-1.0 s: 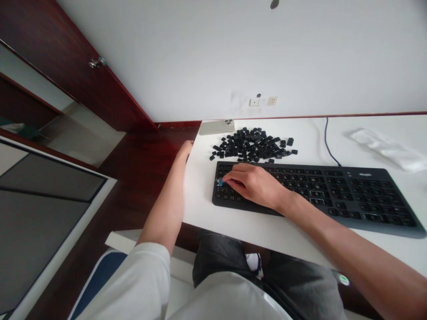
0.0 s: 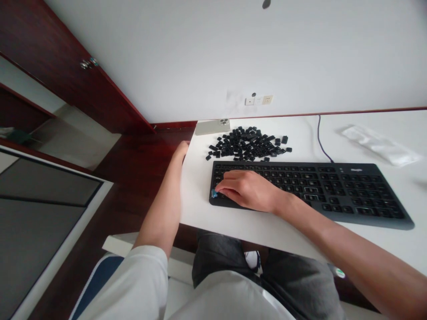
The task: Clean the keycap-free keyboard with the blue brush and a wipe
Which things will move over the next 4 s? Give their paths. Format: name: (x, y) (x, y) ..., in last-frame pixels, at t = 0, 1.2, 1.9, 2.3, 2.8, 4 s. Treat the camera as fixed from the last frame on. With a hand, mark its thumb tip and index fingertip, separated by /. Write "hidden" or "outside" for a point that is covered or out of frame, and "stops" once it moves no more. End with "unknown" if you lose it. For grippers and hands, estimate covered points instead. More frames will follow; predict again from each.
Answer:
small blue brush with white bristles: (218, 191) (238, 165) (238, 166) (238, 162) (282, 152) (289, 165)
left hand: (200, 149)/(196, 149) (199, 148)/(197, 148) (200, 148)/(197, 149) (198, 147)/(196, 147) (200, 125)/(203, 123) (255, 141)/(244, 152)
right hand: (222, 189)/(218, 193) (242, 164)/(236, 166) (244, 165)/(237, 167) (240, 162)/(237, 164) (280, 153)/(279, 154) (288, 152)/(299, 172)

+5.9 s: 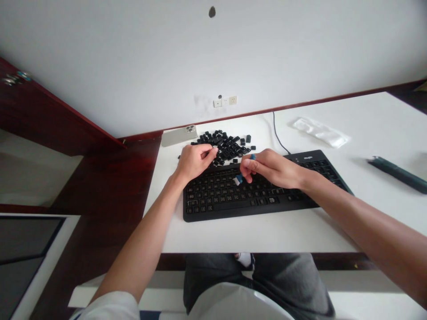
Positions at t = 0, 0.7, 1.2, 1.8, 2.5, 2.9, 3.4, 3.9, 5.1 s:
small blue brush with white bristles: (245, 172) (235, 176) (233, 176) (234, 178) (227, 183) (225, 182) (221, 186) (215, 185) (214, 197)
left hand: (219, 149)/(211, 162) (219, 149)/(212, 162) (219, 149)/(212, 162) (219, 150)/(212, 162) (219, 150)/(212, 162) (219, 150)/(212, 162) (213, 147)/(208, 158) (202, 141)/(199, 152) (199, 140)/(197, 153)
right hand: (240, 165)/(245, 181) (236, 172)/(233, 184) (235, 175)/(229, 184) (234, 177)/(230, 187) (231, 185)/(222, 190) (231, 186)/(222, 190) (223, 192)/(213, 195) (221, 191)/(210, 193) (223, 198)/(212, 202)

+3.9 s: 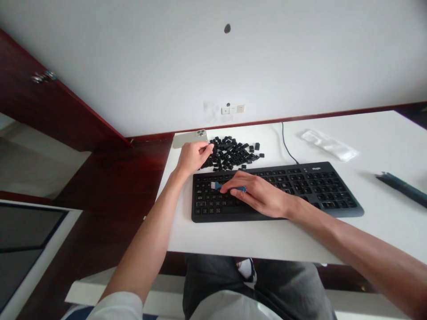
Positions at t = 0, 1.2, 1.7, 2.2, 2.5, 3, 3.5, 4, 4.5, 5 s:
small blue brush with white bristles: (227, 187) (224, 198) (235, 188) (228, 194) (227, 195) (245, 168) (248, 161) (318, 130) (289, 160) (284, 166)
left hand: (214, 145)/(210, 155) (212, 143)/(208, 155) (214, 144)/(210, 156) (216, 147)/(212, 158) (217, 147)/(213, 158) (216, 148)/(213, 158) (215, 149)/(216, 143) (222, 152)/(223, 149) (225, 154)/(223, 156) (227, 156)/(225, 157)
right hand: (232, 193)/(221, 195) (233, 200)/(222, 203) (237, 193)/(232, 198) (234, 196)/(225, 198) (234, 198)/(224, 198) (248, 172)/(237, 170) (250, 162)/(244, 163) (313, 114)/(306, 119) (282, 139)/(292, 143) (281, 144)/(293, 147)

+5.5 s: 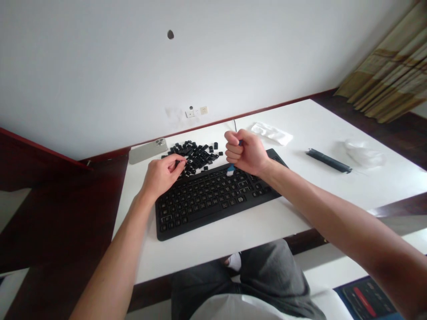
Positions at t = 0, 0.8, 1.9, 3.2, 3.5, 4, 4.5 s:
small blue brush with white bristles: (233, 163) (229, 158) (199, 202) (179, 246) (176, 238) (169, 191) (172, 195)
left hand: (185, 162)/(185, 163) (184, 162)/(185, 163) (180, 161)/(182, 164) (176, 159)/(179, 161) (173, 157)/(177, 160) (165, 155)/(167, 157) (167, 156)/(169, 158)
right hand: (227, 143)/(236, 146) (224, 138)/(231, 149) (198, 198)/(203, 207) (181, 267)/(189, 279) (179, 253)/(183, 270) (182, 185)/(167, 188) (178, 193)/(168, 194)

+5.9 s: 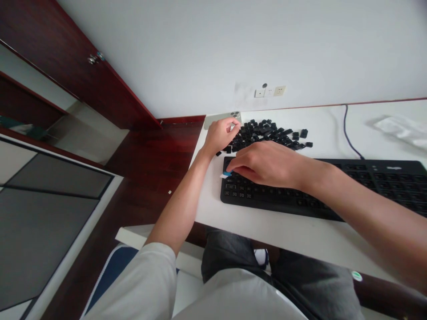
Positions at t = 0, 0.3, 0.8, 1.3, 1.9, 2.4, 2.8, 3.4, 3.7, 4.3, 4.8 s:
small blue brush with white bristles: (231, 172) (229, 175) (238, 184) (232, 180) (233, 184) (247, 154) (242, 152) (238, 161) (236, 163) (246, 166) (238, 162)
left hand: (240, 125)/(239, 130) (241, 126)/(240, 131) (243, 127)/(241, 132) (243, 128)/(242, 132) (244, 127)/(242, 132) (239, 126)/(239, 130) (234, 116)/(222, 130) (238, 122)/(224, 132) stops
right hand: (239, 167)/(230, 174) (238, 168)/(229, 174) (243, 175)/(237, 184) (238, 175)/(234, 181) (237, 179)/(235, 185) (253, 150)/(250, 154) (243, 151)/(238, 154) (246, 156)/(240, 160) (247, 157)/(238, 161) (254, 157)/(248, 163) (244, 157)/(240, 163)

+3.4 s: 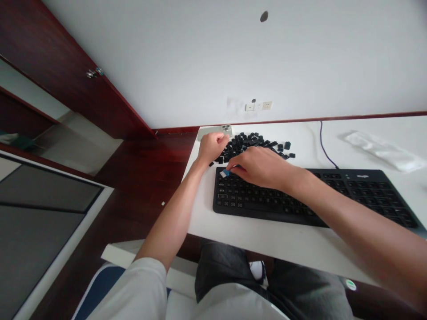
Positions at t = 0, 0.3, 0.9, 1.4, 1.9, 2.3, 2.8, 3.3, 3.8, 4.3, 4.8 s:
small blue brush with white bristles: (229, 172) (227, 174) (236, 176) (229, 173) (222, 177) (231, 178) (237, 187) (239, 187) (224, 171) (233, 175) (244, 170)
right hand: (236, 167)/(230, 170) (236, 168)/(229, 172) (243, 168)/(238, 174) (234, 168)/(231, 174) (231, 172)/(225, 176) (239, 173)/(233, 177) (245, 181)/(240, 187) (244, 178)/(240, 185) (229, 170)/(226, 173) (242, 168)/(232, 174) (251, 162)/(242, 167)

